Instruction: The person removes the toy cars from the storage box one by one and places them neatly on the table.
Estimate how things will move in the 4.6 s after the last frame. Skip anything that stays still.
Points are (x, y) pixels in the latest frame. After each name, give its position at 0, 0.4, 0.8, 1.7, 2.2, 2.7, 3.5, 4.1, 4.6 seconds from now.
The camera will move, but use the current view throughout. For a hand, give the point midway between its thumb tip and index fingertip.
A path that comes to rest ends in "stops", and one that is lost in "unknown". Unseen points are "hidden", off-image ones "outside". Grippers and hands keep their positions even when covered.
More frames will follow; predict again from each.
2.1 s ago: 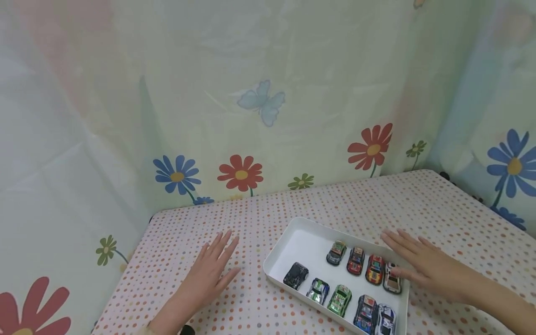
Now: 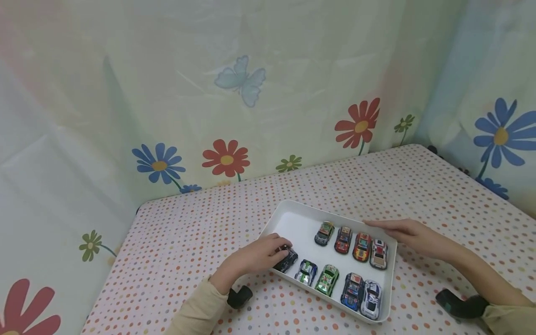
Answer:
black toy car: (286, 260) (291, 261) (292, 258) (228, 238) (231, 250) stops
left hand: (301, 250) (304, 254) (306, 251) (238, 231) (241, 242) (239, 244) (312, 247) (322, 265) (327, 271)

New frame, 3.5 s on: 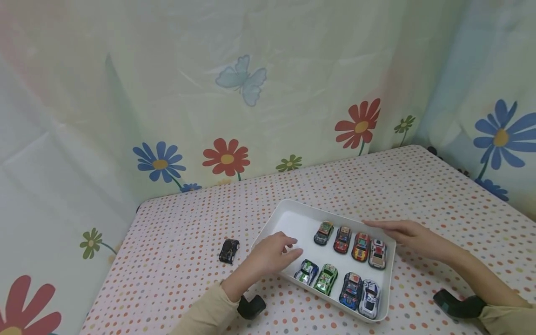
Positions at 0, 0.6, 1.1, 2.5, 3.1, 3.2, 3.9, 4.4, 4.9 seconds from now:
green, white and blue toy car: (307, 273) (309, 273) (312, 273) (214, 246) (212, 248) stops
left hand: (311, 246) (321, 265) (326, 270) (225, 238) (224, 240) (224, 241) (278, 223) (340, 258) (344, 273)

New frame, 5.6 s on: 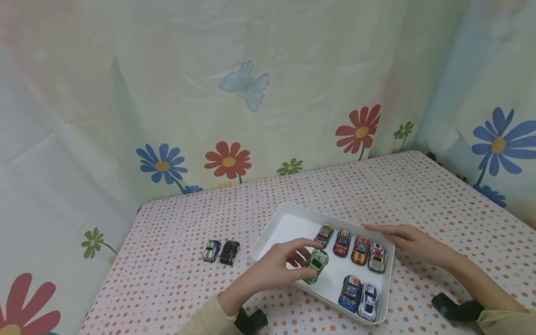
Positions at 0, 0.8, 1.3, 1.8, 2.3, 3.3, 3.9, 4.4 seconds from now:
bright green toy car: (315, 266) (244, 284) stops
dark blue toy car with red markings: (350, 293) (350, 293) (350, 293) (350, 293) (350, 293) (352, 294) (356, 291) (295, 268)
left hand: (331, 260) (261, 276) (259, 278) (259, 277) (278, 251) (367, 289) (370, 287) (310, 263)

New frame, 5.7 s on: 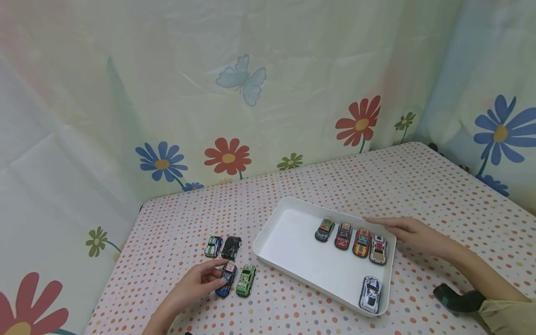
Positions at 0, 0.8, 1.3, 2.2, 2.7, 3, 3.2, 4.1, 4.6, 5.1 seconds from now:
white and navy toy car: (370, 294) (370, 294) (370, 294) (370, 294) (372, 291) (369, 285) (354, 277) (220, 257) (208, 272) (208, 274)
left hand: (240, 270) (232, 263) (327, 242) (387, 289) (389, 291) (386, 284) (369, 273) (232, 249) (221, 263) (219, 267)

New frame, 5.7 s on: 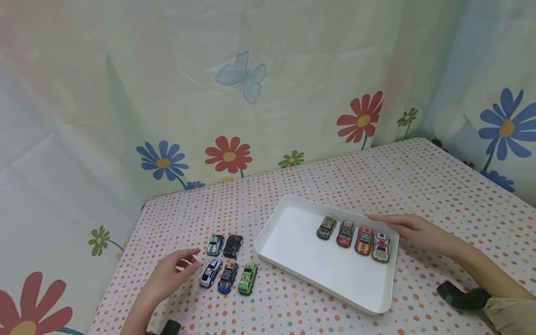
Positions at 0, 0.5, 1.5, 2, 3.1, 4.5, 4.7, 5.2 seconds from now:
dark green and grey toy car: (327, 227) (327, 227) (326, 228) (329, 230) (245, 232) (193, 271) stops
left hand: (214, 256) (302, 213) (341, 223) (344, 224) (257, 224) (209, 262) (208, 262) (200, 247)

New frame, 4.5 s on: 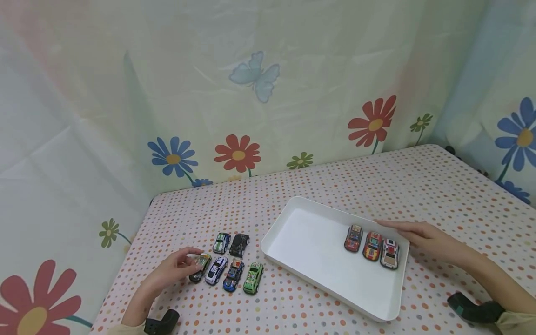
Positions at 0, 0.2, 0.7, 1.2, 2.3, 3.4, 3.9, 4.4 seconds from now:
red and dark blue toy car: (353, 238) (353, 238) (353, 238) (353, 238) (355, 238) (294, 214) (214, 233) (182, 256)
left hand: (214, 259) (214, 260) (206, 244) (307, 209) (367, 235) (306, 212) (224, 231) (193, 251)

